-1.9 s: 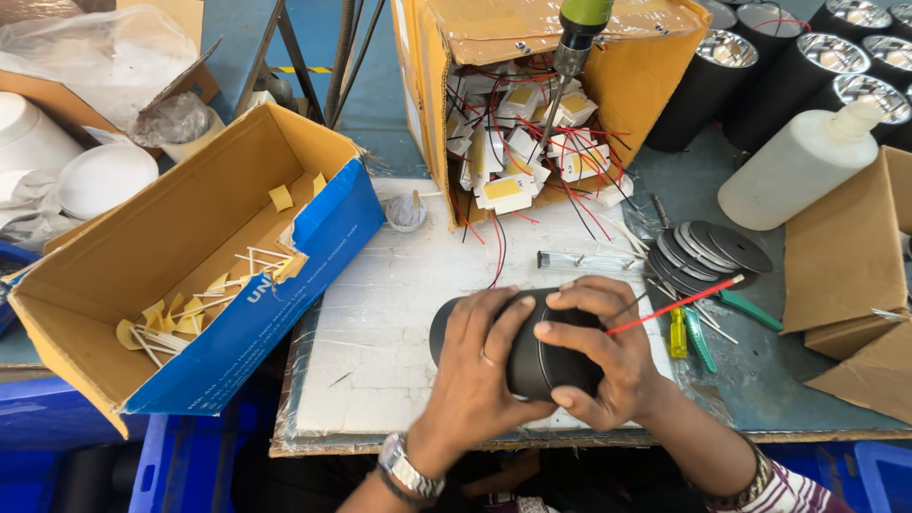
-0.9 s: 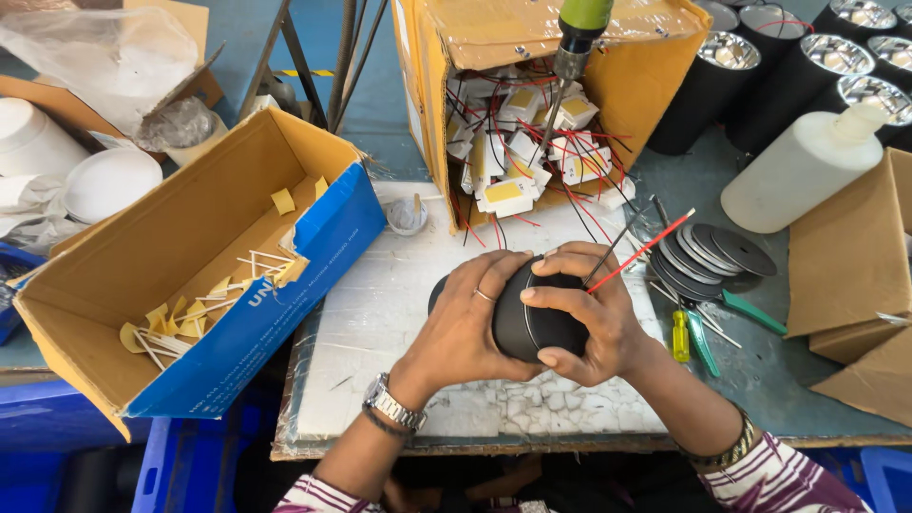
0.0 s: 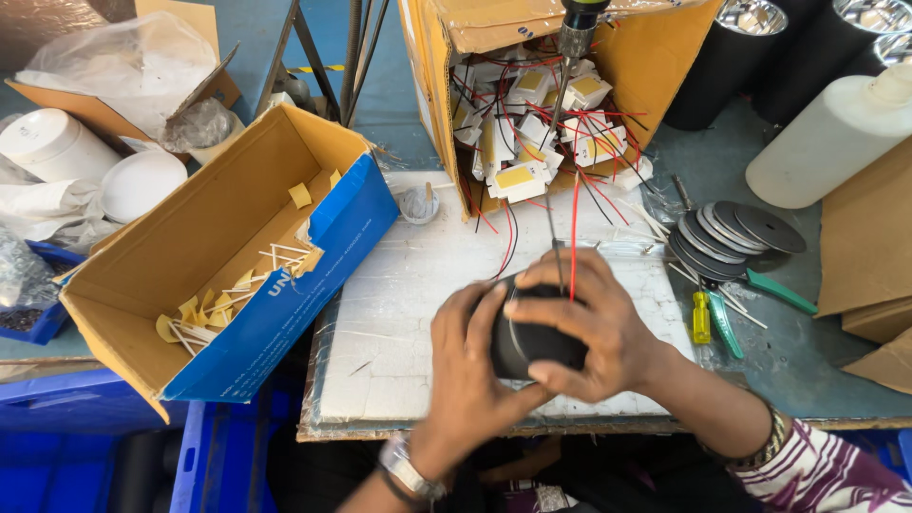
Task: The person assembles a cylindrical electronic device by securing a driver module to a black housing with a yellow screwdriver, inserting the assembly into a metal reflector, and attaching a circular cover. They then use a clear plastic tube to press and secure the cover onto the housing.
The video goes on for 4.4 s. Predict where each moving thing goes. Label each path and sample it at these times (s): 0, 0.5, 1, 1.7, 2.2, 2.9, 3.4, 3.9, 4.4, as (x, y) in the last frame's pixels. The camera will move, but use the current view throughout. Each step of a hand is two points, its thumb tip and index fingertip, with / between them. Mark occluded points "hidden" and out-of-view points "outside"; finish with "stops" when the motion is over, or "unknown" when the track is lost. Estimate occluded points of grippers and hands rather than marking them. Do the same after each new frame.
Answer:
black cylindrical housing: (506, 338) (519, 337) (526, 340) (540, 301) (533, 301) (532, 296) (511, 301) (499, 344) (491, 324)
black circular cover: (550, 333) (570, 334) (589, 325) (602, 300) (610, 295) (584, 298) (538, 291) (534, 343) (522, 315)
clear plastic tube tool: (592, 246) (592, 246) (592, 246) (592, 246) (592, 246) (592, 246) (592, 246) (592, 246) (569, 202)
left hand: (557, 376)/(502, 281) (563, 388)/(536, 272) (590, 366)/(545, 277) (571, 352)/(559, 239) (584, 346)/(562, 251) (568, 349)/(556, 249) (534, 354)/(498, 244) (518, 402)/(493, 282) (516, 384)/(482, 265)
right hand: (532, 362)/(518, 302) (561, 377)/(538, 320) (567, 342)/(564, 285) (578, 323)/(573, 269) (592, 310)/(589, 264) (576, 319)/(574, 257) (700, 317)/(705, 305) (612, 261)/(606, 233) (604, 236)/(571, 213)

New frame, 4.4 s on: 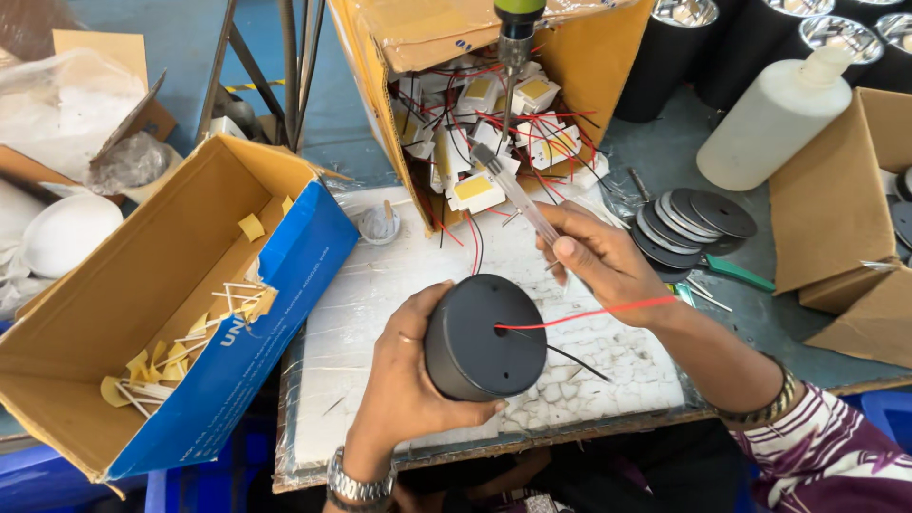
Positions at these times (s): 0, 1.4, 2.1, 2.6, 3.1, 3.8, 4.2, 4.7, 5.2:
black cylindrical housing: (463, 346) (475, 315) (461, 326) (459, 317) (452, 306) (460, 320) (471, 331) (486, 337) (492, 328)
black circular cover: (494, 333) (524, 293) (502, 293) (485, 302) (495, 312) (497, 305) (515, 314) (533, 333) (539, 330)
clear plastic tube tool: (530, 211) (542, 260) (494, 277) (480, 288) (483, 328) (487, 298) (506, 309) (533, 329) (537, 352)
left hand: (495, 405)/(448, 286) (523, 368)/(459, 257) (482, 370)/(464, 255) (509, 367)/(456, 252) (475, 377)/(475, 247) (525, 365)/(467, 261) (545, 365)/(467, 276) (541, 387)/(506, 282) (514, 390)/(525, 266)
right hand: (567, 243)/(534, 222) (537, 288)/(511, 259) (511, 300)/(492, 262) (493, 312)/(481, 270) (507, 340)/(468, 309) (502, 315)/(486, 274) (521, 326)/(507, 285) (540, 349)/(536, 309) (550, 355)/(524, 333)

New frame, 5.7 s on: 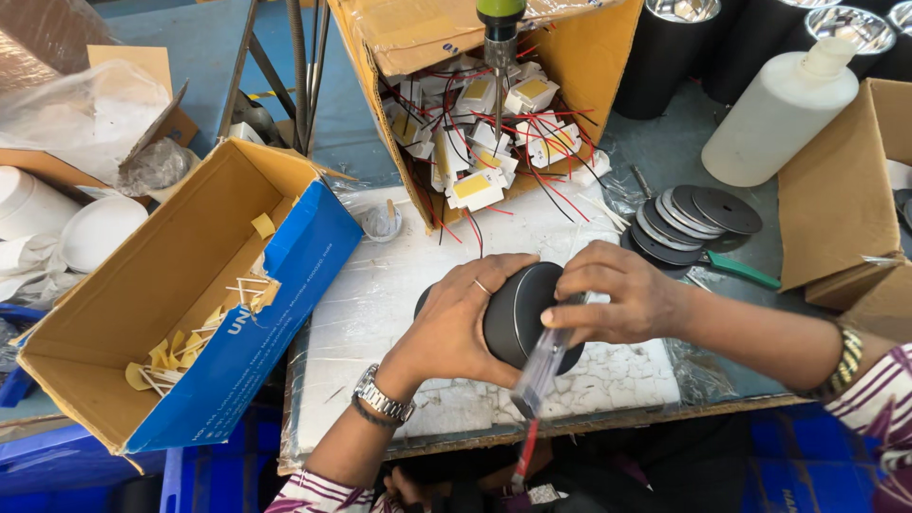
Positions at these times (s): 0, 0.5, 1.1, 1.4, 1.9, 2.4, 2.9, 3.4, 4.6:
black cylindrical housing: (499, 313) (491, 316) (499, 343) (516, 352) (517, 361) (497, 350) (490, 341) (495, 348) (482, 334)
black circular cover: (549, 316) (537, 309) (568, 330) (601, 351) (601, 363) (578, 349) (547, 336) (569, 343) (522, 316)
clear plastic tube tool: (556, 339) (539, 303) (567, 298) (613, 365) (619, 377) (575, 379) (540, 303) (583, 342) (513, 301)
left hand: (529, 379)/(530, 260) (541, 372)/(511, 258) (569, 360)/(538, 286) (586, 390)/(584, 318) (587, 394)/(581, 345) (561, 388)/(538, 314) (549, 380)/(509, 288) (568, 389)/(538, 315) (540, 362)/(472, 293)
right hand: (560, 347)/(546, 315) (541, 327)/(549, 284) (575, 316)/(580, 285) (610, 326)/(614, 280) (615, 329)/(587, 344) (577, 337)/(577, 324) (542, 332)/(554, 281) (574, 315)/(584, 242) (526, 315)/(539, 290)

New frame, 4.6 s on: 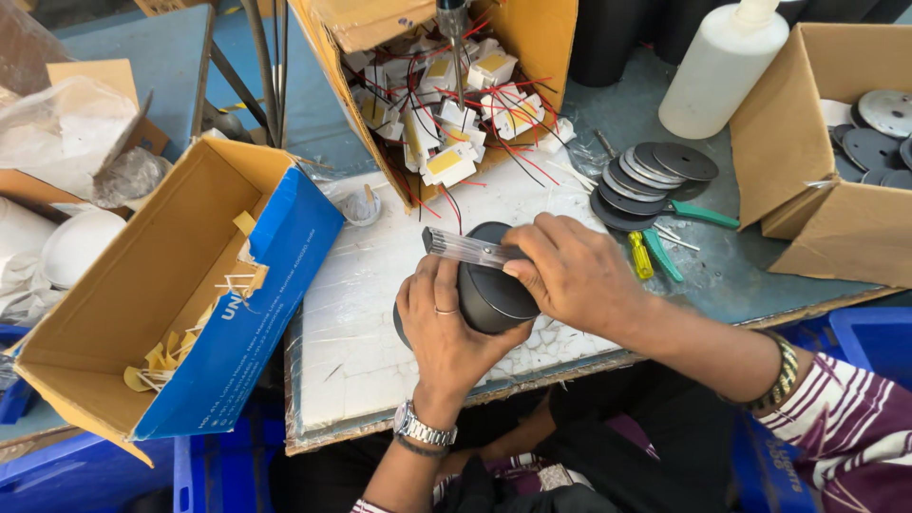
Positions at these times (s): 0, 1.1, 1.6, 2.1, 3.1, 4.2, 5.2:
black cylindrical housing: (467, 292) (463, 280) (453, 238) (441, 232) (453, 243) (461, 249) (461, 257)
black circular cover: (503, 271) (506, 271) (469, 223) (457, 220) (471, 233) (482, 238) (497, 246)
clear plastic tube tool: (493, 256) (517, 276) (459, 233) (448, 237) (457, 244) (468, 243) (508, 247)
left hand: (526, 315)/(454, 253) (474, 333)/(485, 210) (510, 274)/(431, 189) (465, 290)/(447, 179) (486, 298)/(451, 182) (509, 294)/(451, 200) (514, 299)/(455, 205)
right hand: (506, 267)/(516, 244) (520, 283)/(497, 273) (477, 246)/(451, 217) (471, 244)/(431, 227) (475, 257)/(448, 224) (480, 255)/(459, 218) (487, 261)/(488, 228)

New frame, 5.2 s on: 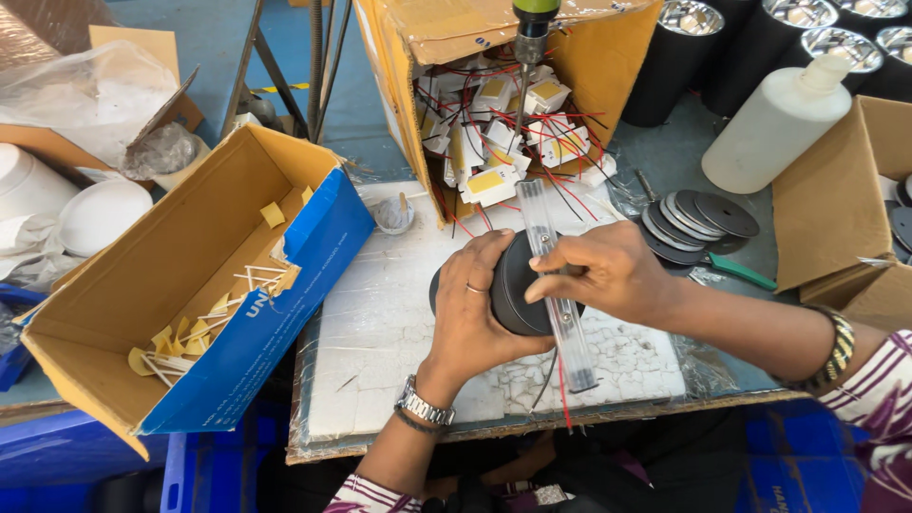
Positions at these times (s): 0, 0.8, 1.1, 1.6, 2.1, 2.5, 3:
black circular cover: (543, 282) (541, 276) (542, 285) (556, 290) (566, 298) (562, 299) (555, 295)
clear plastic tube tool: (556, 285) (560, 273) (555, 283) (558, 287) (579, 306) (572, 315) (572, 295)
left hand: (549, 338)/(508, 235) (558, 335)/(507, 229) (552, 342)/(512, 236) (568, 347)/(535, 240) (567, 349)/(539, 248) (569, 354)/(536, 250) (560, 350)/(524, 247)
right hand: (532, 296)/(537, 263) (548, 276)/(537, 219) (567, 295)/(539, 278) (576, 303)/(542, 229) (567, 311)/(567, 286) (586, 325)/(552, 281) (559, 322)/(562, 291)

